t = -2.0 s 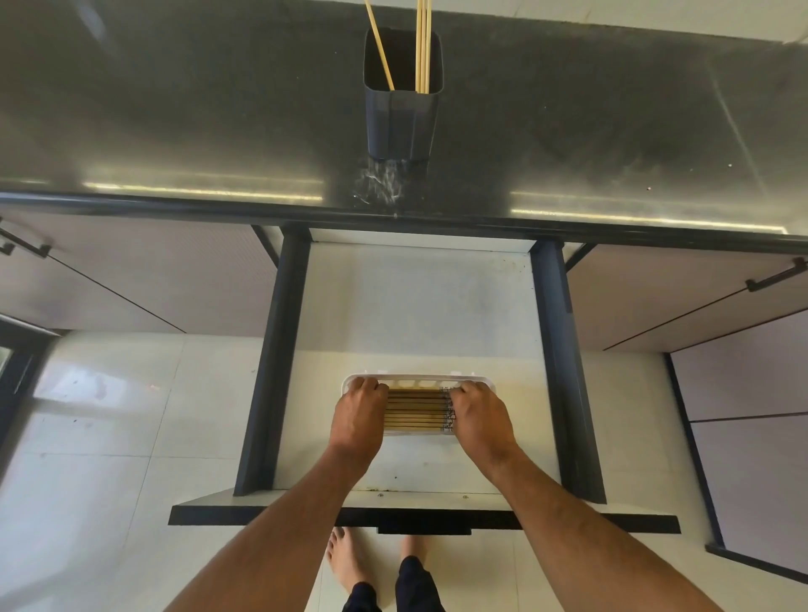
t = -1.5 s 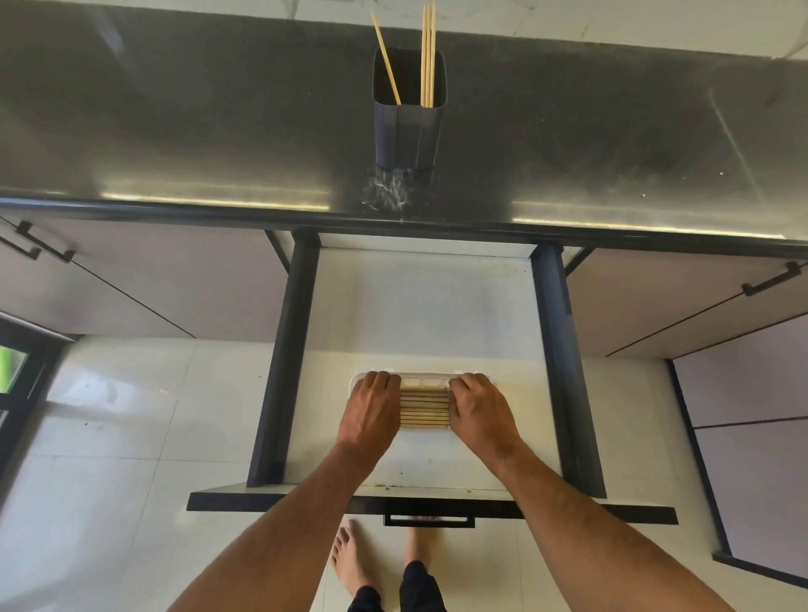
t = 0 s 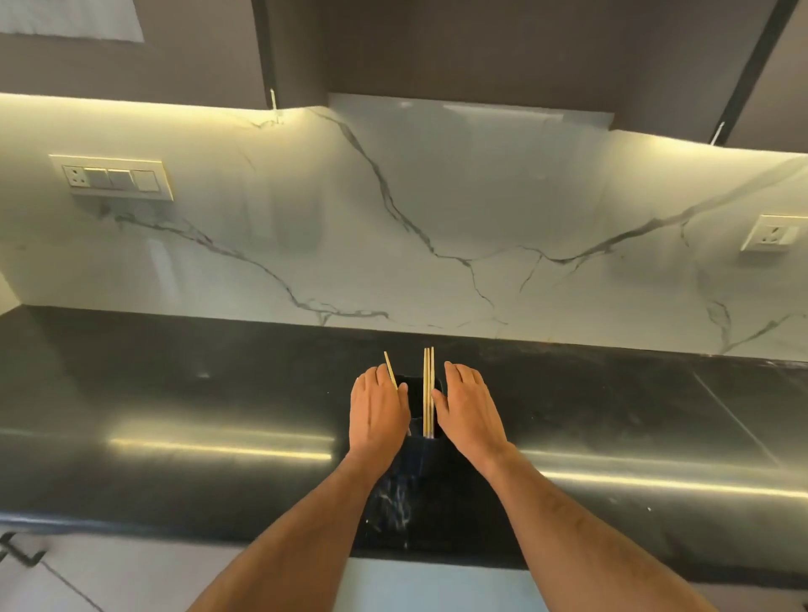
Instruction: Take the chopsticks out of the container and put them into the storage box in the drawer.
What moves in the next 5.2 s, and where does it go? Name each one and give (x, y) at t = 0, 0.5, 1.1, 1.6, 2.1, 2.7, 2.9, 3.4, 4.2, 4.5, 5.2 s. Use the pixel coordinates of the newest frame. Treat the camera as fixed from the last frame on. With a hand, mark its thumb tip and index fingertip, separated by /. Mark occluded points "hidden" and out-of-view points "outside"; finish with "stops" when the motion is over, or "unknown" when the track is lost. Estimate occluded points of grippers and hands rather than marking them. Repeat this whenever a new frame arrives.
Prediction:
bunch of wooden chopsticks: (428, 392) (427, 395) (423, 390) (418, 345) (377, 361) (374, 437) (387, 470) (411, 500) (440, 565) outside outside
left hand: (401, 380)/(392, 371) (393, 365)/(401, 377) (410, 370)/(416, 362) (423, 345)/(429, 347) (390, 364)/(402, 365) (370, 460)/(378, 413) (364, 486)/(373, 464) (398, 517)/(406, 489) (397, 585)/(410, 564) outside outside
right hand: (434, 390)/(446, 362) (425, 363)/(431, 352) (415, 366)/(416, 360) (415, 311)/(421, 293) (407, 399)/(401, 413) (437, 456)/(437, 454) (429, 486)/(431, 477) (533, 442)/(471, 462) (497, 585)/(486, 580) outside outside

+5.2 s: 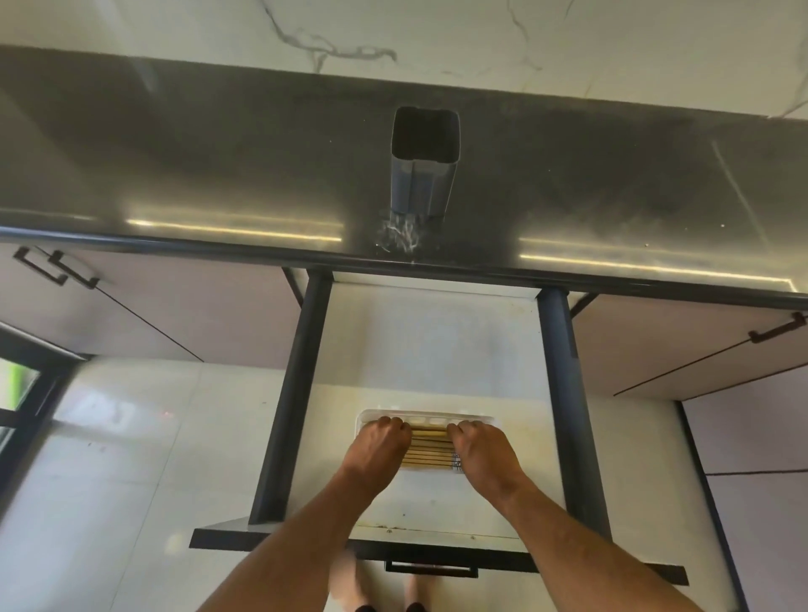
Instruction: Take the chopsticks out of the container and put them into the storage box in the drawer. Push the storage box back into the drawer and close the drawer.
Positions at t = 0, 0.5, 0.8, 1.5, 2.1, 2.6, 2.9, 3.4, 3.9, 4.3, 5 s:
left hand: (390, 442)/(400, 431) (387, 457)/(395, 434) (388, 455)/(396, 427) (387, 422)/(380, 399) (361, 414)/(372, 432) (365, 414)/(373, 428) (366, 414)/(371, 427) (387, 423)/(368, 395) (381, 505)/(363, 458) (380, 583)/(364, 532) outside/(399, 581)
right hand: (457, 445)/(448, 427) (460, 448)/(450, 433) (460, 448)/(449, 434) (496, 422)/(499, 412) (511, 417)/(494, 438) (500, 419)/(491, 437) (495, 417)/(494, 431) (470, 422)/(488, 402) (453, 496)/(483, 449) (449, 581)/(477, 529) outside/(428, 579)

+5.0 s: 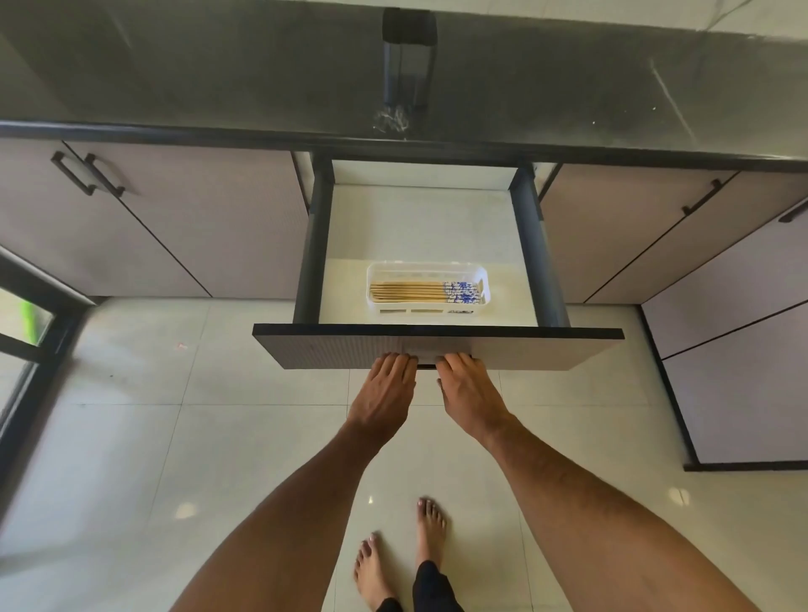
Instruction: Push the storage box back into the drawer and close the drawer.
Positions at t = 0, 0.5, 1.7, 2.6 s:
bunch of wooden chopsticks: (425, 293) (425, 293) (425, 178) hidden
white plastic storage box: (427, 289) (427, 289) (424, 181) hidden
kitchen drawer: (428, 262) (427, 261) (419, 223) (417, 222)
left hand: (410, 387)/(413, 361) (421, 392)/(425, 379) (415, 253)/(420, 239) (415, 212)/(419, 191)
right hand: (440, 383)/(434, 360) (448, 380)/(442, 364) (438, 258)/(435, 241) (438, 216)/(433, 194)

